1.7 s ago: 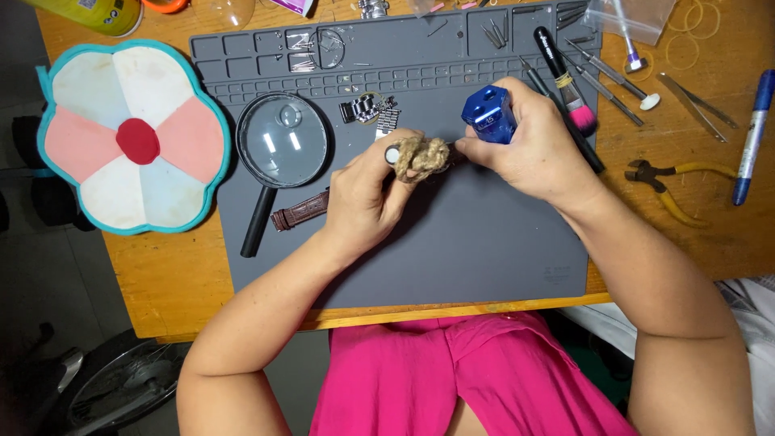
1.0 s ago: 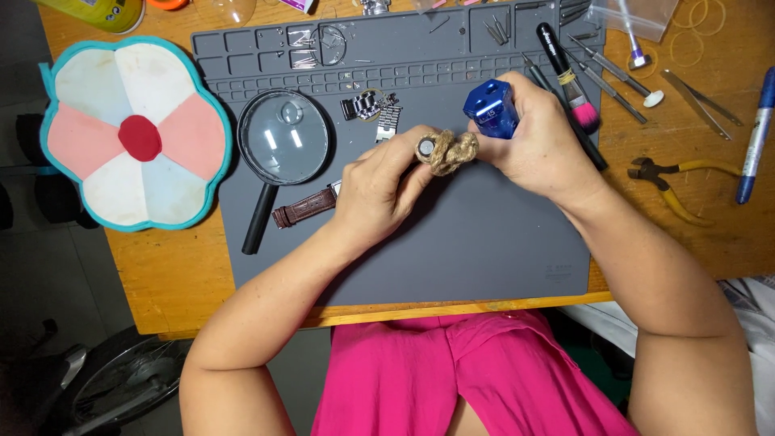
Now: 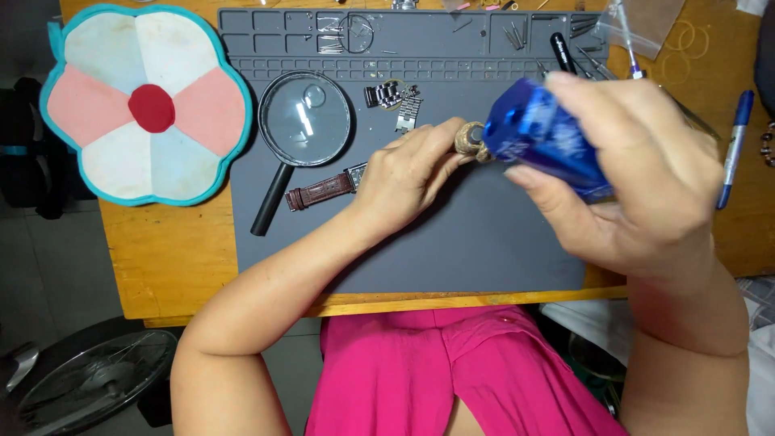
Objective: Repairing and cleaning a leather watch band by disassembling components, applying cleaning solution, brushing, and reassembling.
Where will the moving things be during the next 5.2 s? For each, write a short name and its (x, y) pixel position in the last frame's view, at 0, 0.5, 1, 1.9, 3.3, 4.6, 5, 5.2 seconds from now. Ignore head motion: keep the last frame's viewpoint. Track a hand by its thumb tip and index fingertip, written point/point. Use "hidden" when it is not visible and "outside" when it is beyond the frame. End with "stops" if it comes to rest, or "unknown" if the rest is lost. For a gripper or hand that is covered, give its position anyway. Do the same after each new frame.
blue translucent plastic tool handle: (541, 136) (553, 129) (515, 104) (512, 110) (557, 124) (498, 113) (506, 116) (507, 117)
twine-wrapped metal punch: (471, 139) (473, 140) (481, 134) (435, 132) (474, 132) (474, 133) (439, 134) (449, 142)
watch with brown leather strap: (335, 187) (335, 187) (335, 187) (350, 176) (355, 180) (345, 182) (345, 186) (352, 189)
left hand: (465, 156)/(465, 130) (462, 155)/(464, 127) (461, 155)/(463, 125) (448, 143)/(438, 122) (466, 154)/(468, 121) (468, 151)/(466, 121) (444, 148)/(440, 122) (451, 155)/(450, 132)
right hand: (511, 164)/(558, 84) (510, 154)/(562, 77) (487, 125)/(507, 108) (479, 137)/(498, 107) (517, 145)/(561, 55) (471, 147)/(490, 104) (476, 141)/(500, 107) (476, 142)/(503, 109)

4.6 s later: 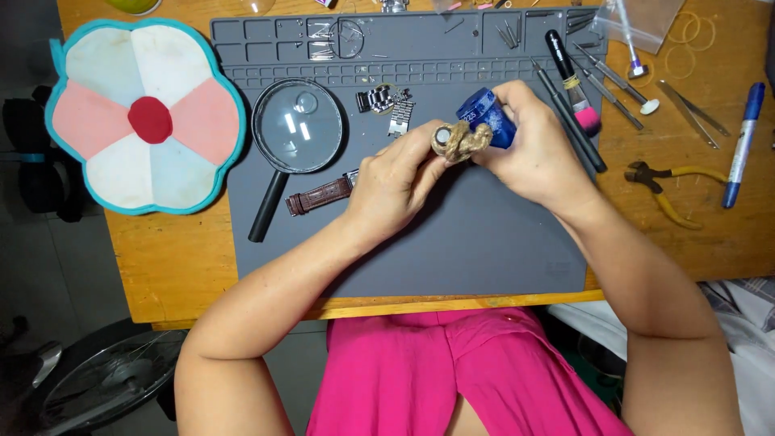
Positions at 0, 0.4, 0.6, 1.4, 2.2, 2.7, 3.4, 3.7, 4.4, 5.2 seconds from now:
blue translucent plastic tool handle: (487, 117) (494, 121) (495, 123) (498, 124) (581, 102) (532, 148) (505, 107) (497, 109) (500, 109) (507, 104)
twine-wrapped metal punch: (459, 140) (424, 143) (434, 151) (455, 142) (468, 139) (453, 149) (456, 135) (449, 142) (452, 143) (464, 141)
watch with brown leather strap: (334, 191) (332, 196) (339, 199) (348, 202) (346, 198) (346, 198) (343, 192) stops
left hand: (454, 158)/(451, 129) (429, 157)/(424, 131) (437, 164)/(435, 140) (449, 165)/(447, 130) (454, 161)/(454, 130) (455, 165)/(455, 134) (450, 159)/(452, 127) (444, 158)/(445, 132) (443, 153)/(444, 132) (448, 158)/(453, 132)
right hand: (460, 153)/(479, 108) (464, 147)/(488, 112) (465, 149)/(491, 114) (464, 149)/(491, 114) (537, 132)/(587, 41) (495, 168)/(551, 90) (475, 135)/(495, 99) (464, 138)/(490, 110) (468, 138)/(490, 108) (472, 136)/(493, 102)

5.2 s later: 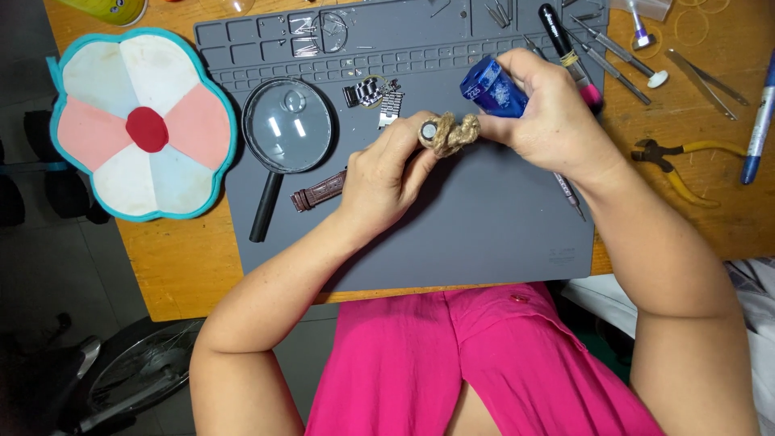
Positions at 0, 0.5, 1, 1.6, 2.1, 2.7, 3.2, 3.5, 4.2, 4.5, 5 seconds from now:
blue translucent plastic tool handle: (493, 88) (604, 60) (464, 157) (492, 144) (489, 96) (500, 88) stops
twine-wrapped metal punch: (448, 132) (454, 136) (437, 139) (437, 137) (446, 131) (423, 146) (435, 135) (432, 131) (428, 127) (438, 131) (454, 140)
watch with brown leather strap: (334, 187) (322, 203) (322, 203) (322, 203) (334, 187) (332, 190) stops
left hand: (433, 150)/(436, 123) (434, 154)/(435, 126) (438, 155)/(436, 126) (436, 156)/(437, 121) (432, 153)/(435, 122) (423, 155)/(422, 131) (433, 151)/(431, 125) (434, 150)/(428, 122) (434, 149)/(426, 119) (433, 151)/(429, 121) (438, 155)/(439, 129)
right hand: (457, 125)/(479, 87) (547, 94)/(564, 37) (447, 177)/(464, 104) (450, 157)/(473, 96) (455, 128)/(494, 108) (466, 123)/(493, 99) (468, 123)/(502, 100) (466, 122)/(496, 99) stops

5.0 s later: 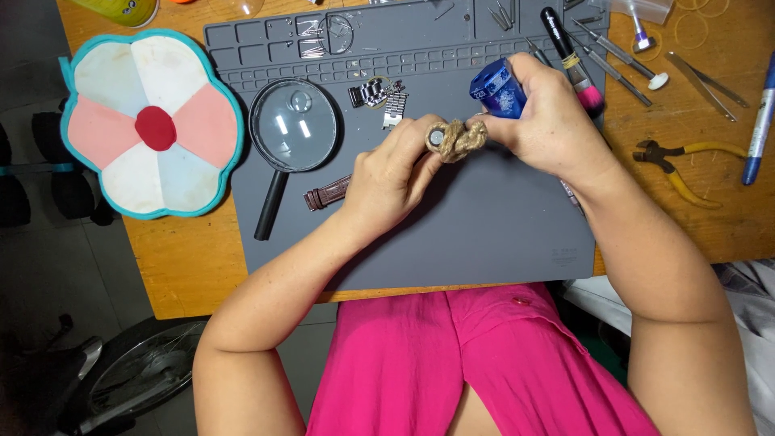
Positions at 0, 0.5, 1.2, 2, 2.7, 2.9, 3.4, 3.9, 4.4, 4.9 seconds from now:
blue translucent plastic tool handle: (498, 90) (499, 89) (462, 151) (478, 139) (488, 90) (490, 89) stops
twine-wrapped metal punch: (455, 138) (453, 130) hidden hidden (437, 129) (351, 156) (416, 137) (440, 136) (426, 122) (414, 113)
watch with brown leather strap: (340, 189) (341, 191) (341, 202) (341, 202) (344, 186) (428, 146) (336, 188) (343, 182) stops
left hand: (439, 153)/(441, 127) (444, 152)/(441, 123) (444, 158)/(441, 126) (442, 155)/(436, 135) (437, 148)/(431, 120) (401, 138)/(403, 129) (430, 153)/(418, 125) (437, 149)/(435, 125) (437, 145)/(427, 114) (432, 143)/(418, 102)
right hand: (464, 120)/(496, 102) (460, 122)/(499, 100) (455, 174)/(471, 85) (448, 165)/(476, 97) (463, 124)/(484, 82) (464, 125)/(484, 84) (468, 124)/(486, 80) stops

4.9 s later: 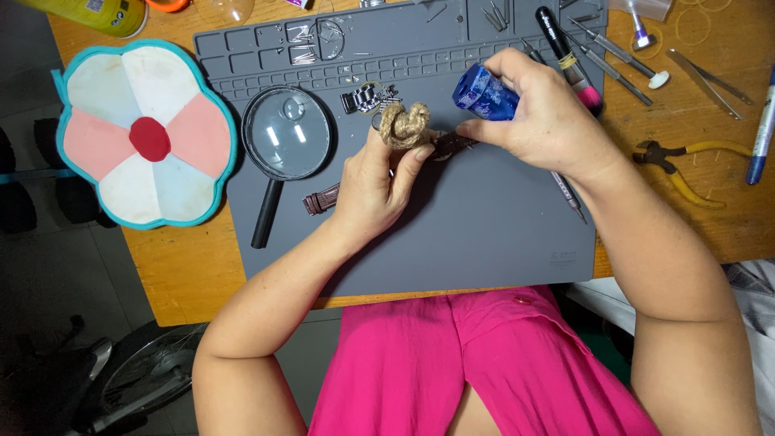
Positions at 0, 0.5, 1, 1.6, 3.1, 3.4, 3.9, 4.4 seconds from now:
blue translucent plastic tool handle: (486, 94) (485, 95) (484, 95) (599, 58) (437, 161) (430, 167) (476, 107) (484, 103)
twine-wrapped metal punch: (403, 125) (406, 126) (432, 136) (454, 143) hidden hidden (441, 138) (386, 146)
watch with brown leather strap: (332, 196) (332, 196) (336, 195) (322, 225) (322, 225) (322, 225) (334, 195) (320, 199)
left hand: (422, 154)/(406, 114) (423, 153)/(415, 121) (428, 158)/(424, 128) (440, 166)/(434, 136) (433, 166)/(428, 135) (432, 167)/(428, 135) (432, 161)/(430, 130) (410, 157)/(398, 133)
right hand: (457, 131)/(473, 87) (455, 131)/(474, 89) (453, 131)/(475, 88) (543, 80)/(573, 56) (422, 180)/(442, 111) (420, 187)/(444, 121) (450, 142)/(475, 102) (454, 139)/(479, 103)

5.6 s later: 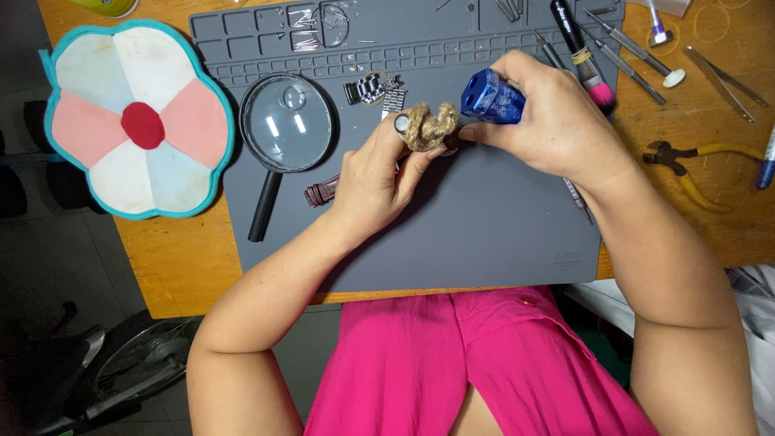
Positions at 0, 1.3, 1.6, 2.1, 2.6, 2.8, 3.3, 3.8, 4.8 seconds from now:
blue translucent plastic tool handle: (493, 98) (432, 143) (448, 138) (454, 141) (500, 105) (490, 97) (498, 97) stops
twine-wrapped metal punch: (427, 127) hidden hidden hidden (449, 135) (407, 127) (400, 131) (406, 124) (403, 117)
watch with brown leather strap: (332, 188) (326, 206) (326, 206) (326, 206) (336, 185) stops
left hand: (433, 152)/(421, 118) (443, 154)/(433, 103) (445, 157)/(437, 125) (441, 159)/(434, 132) (437, 158)/(437, 127) (425, 152)/(411, 109) (420, 151)/(411, 121) (426, 149)/(414, 118) (425, 147)/(415, 111)
right hand: (460, 132)/(488, 95) (421, 175)/(426, 67) (427, 159)/(446, 88) (424, 163)/(454, 96) (475, 140)/(490, 87) (470, 130)/(490, 77) (481, 128)/(494, 79) stops

